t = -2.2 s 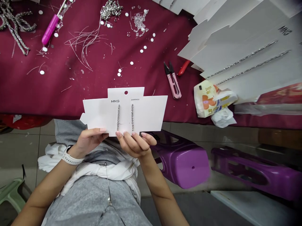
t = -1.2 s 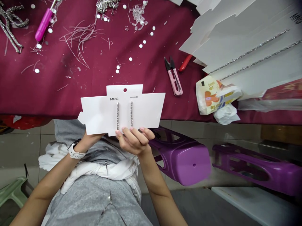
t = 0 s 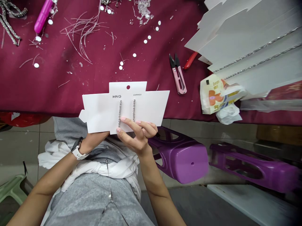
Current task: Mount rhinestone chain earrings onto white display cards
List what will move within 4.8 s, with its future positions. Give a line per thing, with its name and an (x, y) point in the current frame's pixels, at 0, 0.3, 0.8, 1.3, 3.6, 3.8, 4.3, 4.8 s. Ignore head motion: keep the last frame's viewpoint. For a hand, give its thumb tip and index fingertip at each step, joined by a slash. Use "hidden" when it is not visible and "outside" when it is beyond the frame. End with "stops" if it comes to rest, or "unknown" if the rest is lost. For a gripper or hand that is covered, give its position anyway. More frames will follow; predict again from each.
white display card with rhinestone earrings: (126, 109) (127, 109) (127, 109) (127, 109) hidden (162, 96) (138, 103) (128, 103)
left hand: (105, 123)/(111, 127) (103, 122)/(111, 128) (101, 124)/(109, 123) (106, 124)/(108, 122) unknown

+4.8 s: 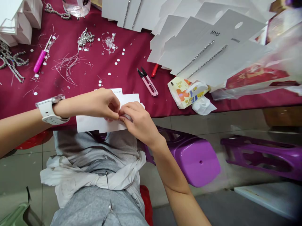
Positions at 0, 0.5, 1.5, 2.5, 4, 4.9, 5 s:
left hand: (117, 118)/(113, 120) (119, 119)/(116, 117) (125, 117)/(119, 119) (122, 118)/(120, 119) (122, 117)/(120, 119) (120, 117)/(117, 120) (119, 116)/(118, 118)
right hand: (119, 116)/(118, 119) (121, 115)/(122, 119) (119, 112)/(125, 119) (124, 117)/(123, 117) (128, 114)/(123, 114) (131, 114)/(118, 117) (131, 114)/(120, 116)

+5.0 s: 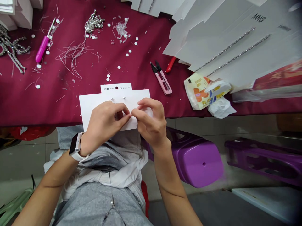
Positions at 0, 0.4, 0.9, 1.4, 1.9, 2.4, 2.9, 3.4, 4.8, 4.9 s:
right hand: (140, 113)/(129, 115) (135, 112)/(133, 112) (130, 113)/(129, 111) (133, 111)/(130, 112) (132, 112)/(129, 111) (130, 114)/(126, 113) (126, 116)/(125, 113) (125, 115)/(126, 114) (130, 116)/(128, 118) (131, 116)/(128, 118)

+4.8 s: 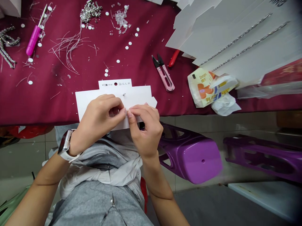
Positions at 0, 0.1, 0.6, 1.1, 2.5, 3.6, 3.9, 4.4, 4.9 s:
left hand: (123, 110)/(121, 115) (123, 110)/(121, 115) (120, 114)/(116, 119) (117, 114)/(116, 120) (131, 112)/(132, 109) (126, 112)/(133, 103) (127, 112)/(133, 103) (129, 111)/(131, 107) (128, 113)/(125, 113)
right hand: (130, 114)/(127, 116) (130, 114)/(127, 116) (135, 116)/(131, 118) (138, 117)/(133, 117) (134, 110)/(131, 110) (132, 111)/(130, 111) stops

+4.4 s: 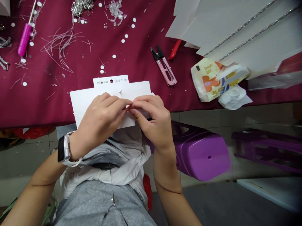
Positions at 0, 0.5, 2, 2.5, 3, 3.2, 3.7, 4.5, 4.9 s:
left hand: (126, 109)/(129, 105) (125, 112)/(123, 112) (123, 110)/(123, 109) (124, 112)/(123, 109) (123, 110)/(123, 109) (122, 111)/(123, 109) (124, 112)/(122, 111) (121, 111)/(119, 113) (122, 111)/(120, 113)

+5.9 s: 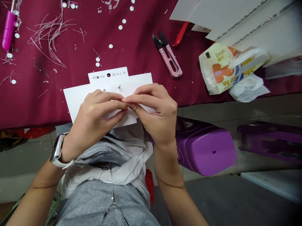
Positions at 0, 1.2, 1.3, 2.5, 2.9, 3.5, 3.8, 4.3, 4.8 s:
left hand: (124, 110)/(129, 110) (124, 108)/(123, 107) (123, 108)/(124, 105) (115, 109)/(123, 100) (123, 110)/(137, 99) (126, 108)/(133, 89) (125, 108)/(132, 88) (128, 109)/(128, 89) (129, 109)/(128, 90)
right hand: (127, 101)/(121, 101) (127, 105)/(128, 109) (128, 105)/(129, 109) (135, 106)/(133, 109) (135, 102)/(129, 107) (133, 98)/(126, 105) (132, 99)/(127, 104) (131, 105)/(126, 107) (130, 105)/(127, 109)

